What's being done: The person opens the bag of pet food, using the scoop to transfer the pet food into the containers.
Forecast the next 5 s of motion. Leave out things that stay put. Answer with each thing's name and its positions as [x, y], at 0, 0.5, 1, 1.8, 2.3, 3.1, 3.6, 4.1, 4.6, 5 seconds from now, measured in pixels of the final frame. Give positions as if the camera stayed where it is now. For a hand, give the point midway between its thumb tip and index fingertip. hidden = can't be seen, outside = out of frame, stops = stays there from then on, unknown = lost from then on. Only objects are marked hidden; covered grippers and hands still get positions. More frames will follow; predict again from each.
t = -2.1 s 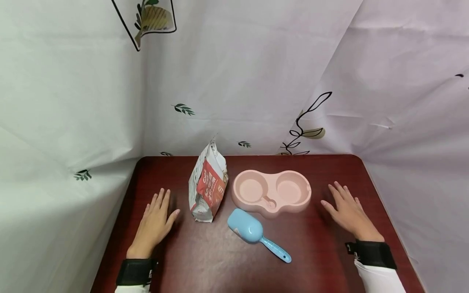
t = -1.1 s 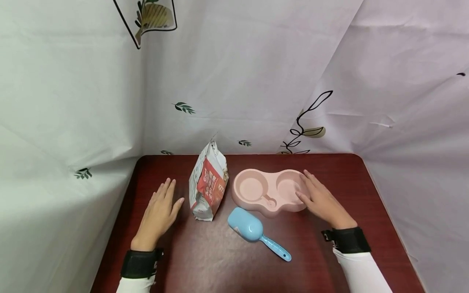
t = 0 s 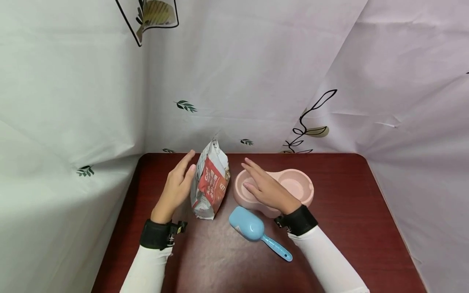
red and white pet food bag: [210, 181] [210, 181] [210, 181] [210, 182] [210, 188] [211, 195] stops
left hand: [194, 158] [201, 148] [210, 143] [212, 143] [215, 153] [217, 158] stops
right hand: [244, 174] [225, 162] [214, 158] [214, 161] [213, 170] [218, 164] [220, 160] stops

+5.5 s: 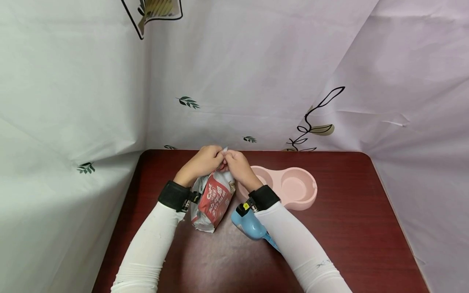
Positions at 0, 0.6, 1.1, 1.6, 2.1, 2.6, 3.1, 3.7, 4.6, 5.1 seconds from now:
left hand: [222, 157] [222, 158] [222, 157] [222, 159] [221, 162] [220, 162] [217, 160] [218, 160] [213, 169] [211, 167]
right hand: [225, 158] [226, 159] [226, 159] [222, 159] [223, 160] [222, 163] [229, 165] [222, 170] [226, 172] [234, 173]

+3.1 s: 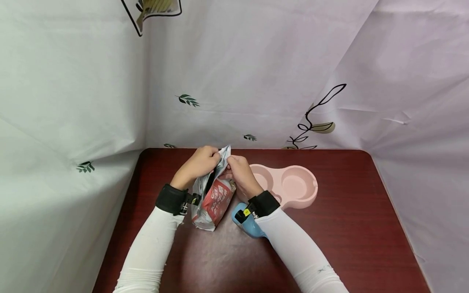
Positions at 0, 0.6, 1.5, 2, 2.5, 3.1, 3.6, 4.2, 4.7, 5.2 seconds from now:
left hand: [217, 159] [218, 159] [213, 167] [211, 166] [207, 165] [205, 165] [210, 160] [205, 168] [203, 168] [209, 170]
right hand: [229, 163] [222, 169] [226, 171] [234, 171] [240, 171] [246, 171] [238, 171] [246, 172] [251, 173] [249, 177]

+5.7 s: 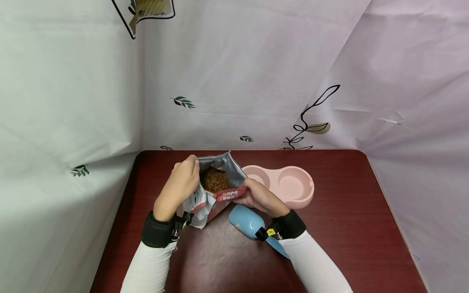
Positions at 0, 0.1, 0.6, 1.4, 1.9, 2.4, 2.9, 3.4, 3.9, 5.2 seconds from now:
red and white pet food bag: [213, 188] [211, 187] [201, 177] [197, 173] [197, 177] [198, 180] stops
blue plastic scoop: [254, 227] [254, 227] [254, 227] [254, 227] [254, 227] [254, 227] [254, 227] [254, 227] [260, 231] [265, 238]
left hand: [199, 167] [196, 165] [188, 156] [197, 157] [210, 172] [213, 173] [216, 174] [220, 180] stops
right hand: [238, 181] [235, 181] [223, 176] [214, 180] [225, 191] [229, 197] [235, 198] [264, 219] [272, 238] [276, 247]

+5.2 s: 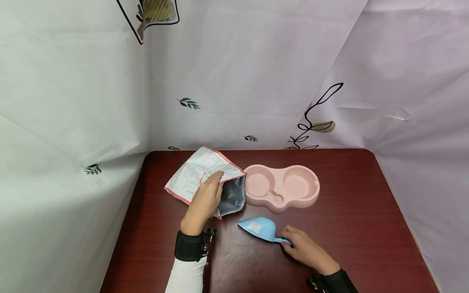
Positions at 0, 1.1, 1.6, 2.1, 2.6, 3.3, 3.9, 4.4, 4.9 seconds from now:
blue plastic scoop: [264, 230] [270, 220] [269, 221] [270, 220] [266, 219] [271, 217] [262, 208] [247, 202] [234, 198]
right hand: [280, 245] [289, 235] [292, 230] [284, 238] [279, 242] [286, 239] [279, 229] [259, 220] [247, 213]

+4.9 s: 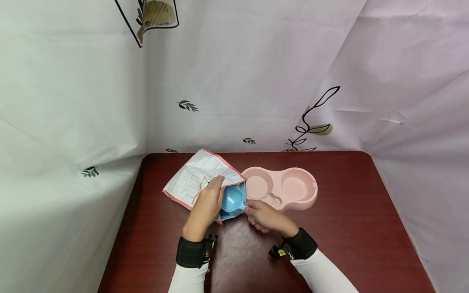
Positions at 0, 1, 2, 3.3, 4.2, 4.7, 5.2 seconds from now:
blue plastic scoop: [234, 200] [230, 203] [228, 202] [234, 204] [238, 206] [263, 211] [277, 199]
right hand: [246, 215] [235, 211] [230, 209] [244, 217] [248, 219] [277, 227] [290, 212]

